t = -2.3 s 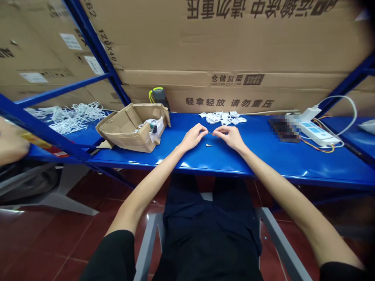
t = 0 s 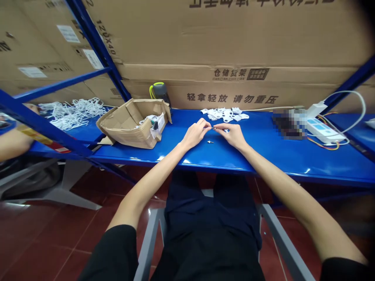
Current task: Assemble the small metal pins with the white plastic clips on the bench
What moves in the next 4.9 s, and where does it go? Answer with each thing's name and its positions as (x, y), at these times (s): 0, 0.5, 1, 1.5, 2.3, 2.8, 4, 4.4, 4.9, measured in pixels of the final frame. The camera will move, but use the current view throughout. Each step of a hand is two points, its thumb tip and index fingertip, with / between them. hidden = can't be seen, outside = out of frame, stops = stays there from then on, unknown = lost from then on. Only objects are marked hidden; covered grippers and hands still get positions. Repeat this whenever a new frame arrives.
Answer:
small brass pin: (212, 128) (212, 130) (211, 134) (210, 138) stops
small white plastic clip: (213, 128) (213, 130) (212, 134) (209, 138) stops
small brass pin: hidden hidden hidden hidden (202, 128) (209, 130) (211, 128) stops
left hand: (211, 127)/(211, 129) (212, 129)/(212, 131) (210, 133)/(210, 134) (205, 129)/(207, 129) (201, 130)/(202, 129) (207, 129)/(208, 130) (208, 128)/(208, 129) (210, 129)/(210, 130) (211, 129)/(210, 130)
right hand: (214, 129)/(212, 129) (212, 130)/(214, 132) (212, 134)/(213, 136) (210, 139)/(211, 140) (211, 138)/(211, 140) (215, 132)/(212, 130) (220, 131)/(219, 132) (215, 130)/(216, 129) (214, 130)/(215, 130)

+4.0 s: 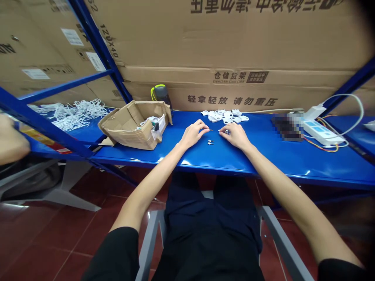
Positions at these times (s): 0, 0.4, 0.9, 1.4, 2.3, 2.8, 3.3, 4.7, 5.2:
right hand: (220, 133)/(219, 133) (215, 131)/(216, 131) (214, 132)/(215, 132) (215, 133)/(215, 132) (215, 134)/(211, 133) (214, 134)/(209, 133) (215, 132)/(211, 131) (214, 133)/(212, 134) (215, 131)/(214, 131)

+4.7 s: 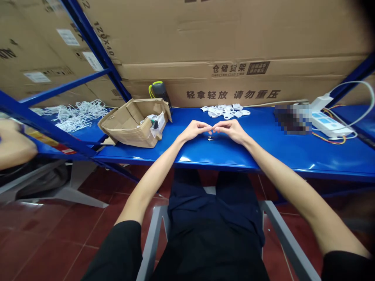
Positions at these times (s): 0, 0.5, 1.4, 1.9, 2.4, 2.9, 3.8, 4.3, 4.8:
left hand: (213, 129)/(212, 133) (213, 129)/(212, 132) (214, 128)/(211, 129) (212, 128)/(212, 128) (212, 130)/(211, 130) (210, 134)/(210, 135) (200, 125)/(203, 125) stops

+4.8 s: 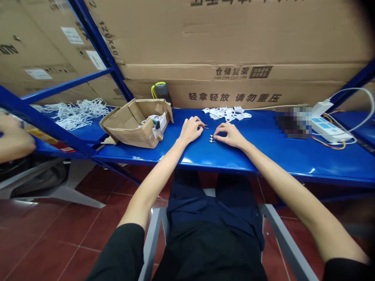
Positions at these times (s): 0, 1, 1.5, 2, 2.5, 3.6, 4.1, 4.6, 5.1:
small brass pin: hidden hidden hidden hidden hidden (206, 127) (213, 125) stops
left hand: (201, 126)/(204, 128) (203, 127)/(204, 128) (210, 134)/(210, 135) (211, 135)/(211, 136) (210, 136)/(212, 136) (205, 127)/(205, 127) (214, 128)/(214, 127) stops
right hand: (214, 136)/(214, 137) (213, 136)/(213, 137) (214, 134)/(214, 136) (213, 135)/(213, 136) (214, 136)/(213, 137) (225, 125)/(223, 126) (216, 128)/(216, 130) (222, 123)/(220, 125) (223, 127)/(222, 128)

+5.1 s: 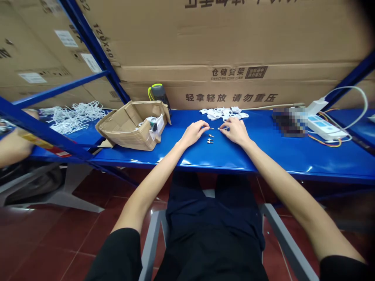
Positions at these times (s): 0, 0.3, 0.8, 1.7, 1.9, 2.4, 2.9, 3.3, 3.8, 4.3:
small brass pin: (212, 128) (211, 128) (212, 126) (213, 125) (213, 125) (212, 126) (212, 126) (212, 129) (212, 133) (211, 136)
small white plastic clip: (219, 129) (218, 128) (215, 126) (215, 125) (215, 125) (213, 126) (212, 126) (213, 129) (213, 134) (211, 136)
left hand: (209, 127)/(209, 129) (209, 127)/(209, 129) (210, 126)/(210, 127) (211, 125)/(211, 127) (211, 125)/(211, 127) (211, 126)/(210, 127) (211, 125)/(210, 127) (211, 128)/(211, 130) (210, 133)/(210, 134) (210, 138)/(210, 136)
right hand: (220, 128)/(220, 129) (218, 127)/(218, 129) (215, 125)/(216, 127) (216, 125)/(215, 124) (216, 126)/(215, 124) (214, 127)/(215, 126) (213, 128)/(212, 126) (212, 129)/(213, 131) (216, 132)/(215, 134) (213, 135)/(212, 136)

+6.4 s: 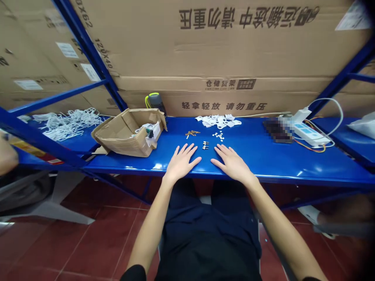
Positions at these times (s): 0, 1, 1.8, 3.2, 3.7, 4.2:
small brass pin: hidden (188, 135) (205, 121) (201, 126) (180, 110) (177, 108)
left hand: (201, 158)/(199, 147) (188, 138)/(188, 136) (205, 119)/(204, 121) (200, 125)/(200, 126) (177, 111)/(178, 112) (174, 109)/(174, 111)
right hand: (212, 160)/(213, 148) (224, 141)/(222, 139) (207, 125)/(209, 126) (209, 133)/(209, 134) (190, 137)/(191, 136) (181, 134)/(182, 132)

